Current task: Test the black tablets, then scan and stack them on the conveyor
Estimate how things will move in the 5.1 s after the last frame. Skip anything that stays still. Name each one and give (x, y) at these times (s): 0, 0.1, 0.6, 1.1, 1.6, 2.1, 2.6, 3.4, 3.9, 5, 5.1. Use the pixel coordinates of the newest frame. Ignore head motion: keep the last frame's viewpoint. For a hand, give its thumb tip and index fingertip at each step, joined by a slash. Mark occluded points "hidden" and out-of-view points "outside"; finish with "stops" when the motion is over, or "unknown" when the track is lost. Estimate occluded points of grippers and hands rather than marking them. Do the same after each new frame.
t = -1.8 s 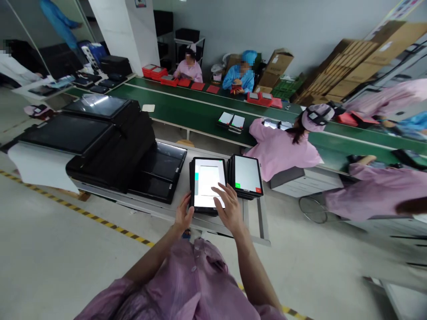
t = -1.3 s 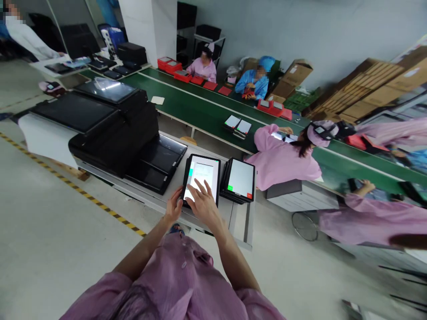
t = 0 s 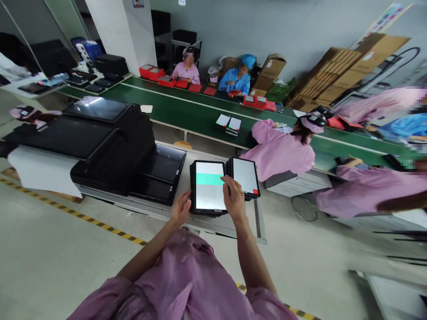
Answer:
left hand: (190, 201)/(193, 193) (191, 196)/(192, 191) (198, 185)/(195, 180) (198, 185)/(194, 177) (195, 187)/(195, 184) (199, 208)/(194, 192) (197, 213)/(194, 199) (195, 213)/(192, 197) (192, 210)/(191, 196) stops
right hand: (225, 185)/(220, 178) (223, 183)/(219, 177) (219, 186)/(215, 180) (210, 196)/(204, 188) (225, 187)/(220, 182) (222, 185)/(216, 181) (228, 179)/(226, 171) (229, 179)/(228, 170) (226, 180)/(229, 170) (219, 176)/(215, 170) (222, 177)/(218, 171)

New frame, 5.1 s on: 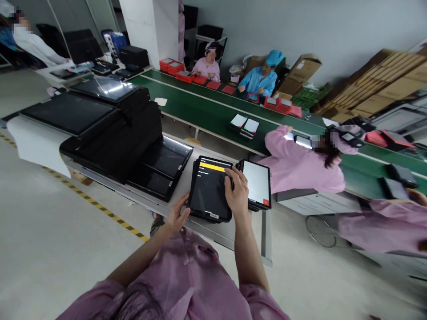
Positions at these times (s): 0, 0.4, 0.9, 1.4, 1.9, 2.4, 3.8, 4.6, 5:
black tablet: (211, 188) (211, 188) (211, 188) (228, 192) (268, 180) (260, 180) stops
left hand: (188, 209)/(190, 195) (188, 208)/(190, 194) (179, 191)/(187, 188) (213, 193)/(212, 192) (210, 178)/(208, 172) (200, 182)/(197, 173) (196, 177)/(199, 173) (199, 214)/(190, 188) (199, 214)/(191, 190)
right hand: (227, 177)/(223, 169) (226, 182)/(219, 177) (240, 182)/(234, 176) (240, 190)/(236, 190) (281, 182)/(282, 174) (274, 180)/(276, 177) (222, 173)/(229, 166) (218, 194)/(228, 183) (215, 202)/(229, 188)

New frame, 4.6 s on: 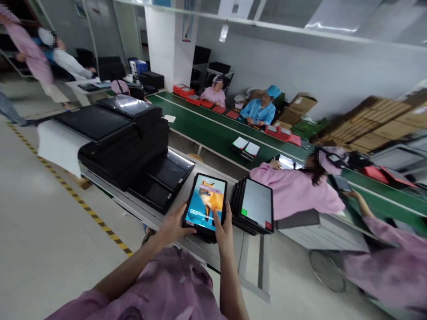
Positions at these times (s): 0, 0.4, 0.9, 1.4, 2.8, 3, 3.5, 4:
left hand: (195, 231)/(189, 203) (195, 230)/(190, 204) (193, 227)/(188, 204) (193, 226)/(188, 204) (195, 198)/(196, 193) (193, 199)/(192, 194) (197, 217)/(191, 200) (189, 195)/(192, 195)
right hand: (216, 211)/(226, 201) (212, 219)/(227, 207) (219, 217)/(227, 205) (210, 226)/(227, 207) (205, 228)/(227, 212) (203, 230)/(227, 213) (203, 230)/(227, 214) (219, 219)/(226, 206)

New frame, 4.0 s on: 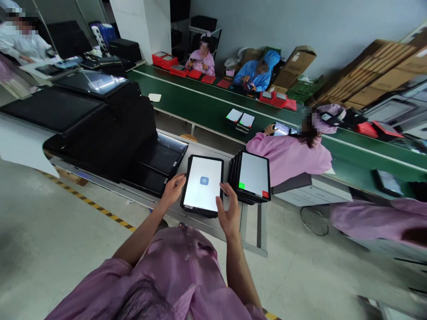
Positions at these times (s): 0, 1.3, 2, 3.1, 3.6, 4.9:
right hand: (217, 197)/(223, 184) (197, 195)/(195, 182) (214, 185)/(213, 177) (217, 175)/(211, 170) (217, 174)/(212, 170) (218, 177)/(226, 166)

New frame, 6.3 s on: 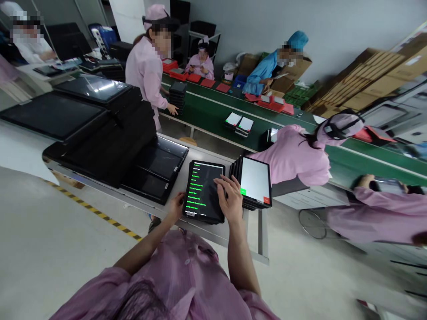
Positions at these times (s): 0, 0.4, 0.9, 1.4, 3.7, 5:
black tablet: (204, 191) (204, 191) (202, 190) (216, 185) (262, 180) (259, 178)
left hand: (189, 200)/(190, 200) (185, 190)/(186, 197) (185, 183)/(177, 196) (201, 182)/(196, 188) unknown
right hand: (219, 185)/(213, 181) (227, 188)/(225, 183) (216, 191)/(216, 190) (240, 183)/(232, 182) (226, 212)/(216, 203) (264, 204)/(274, 200)

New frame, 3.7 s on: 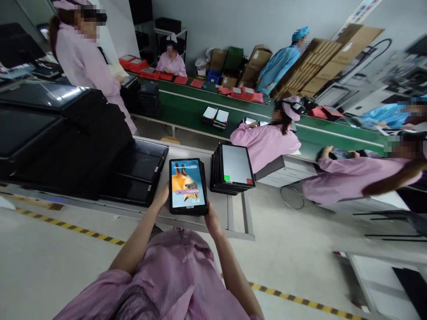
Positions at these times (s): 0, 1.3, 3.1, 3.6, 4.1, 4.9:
black tablet: (187, 185) (185, 186) (186, 184) (186, 184) (185, 181) (189, 170)
right hand: (210, 201)/(200, 196) (243, 187)/(251, 182) (204, 193)/(205, 184) (200, 209)/(194, 202) (201, 184)/(203, 176) (209, 178)/(207, 166)

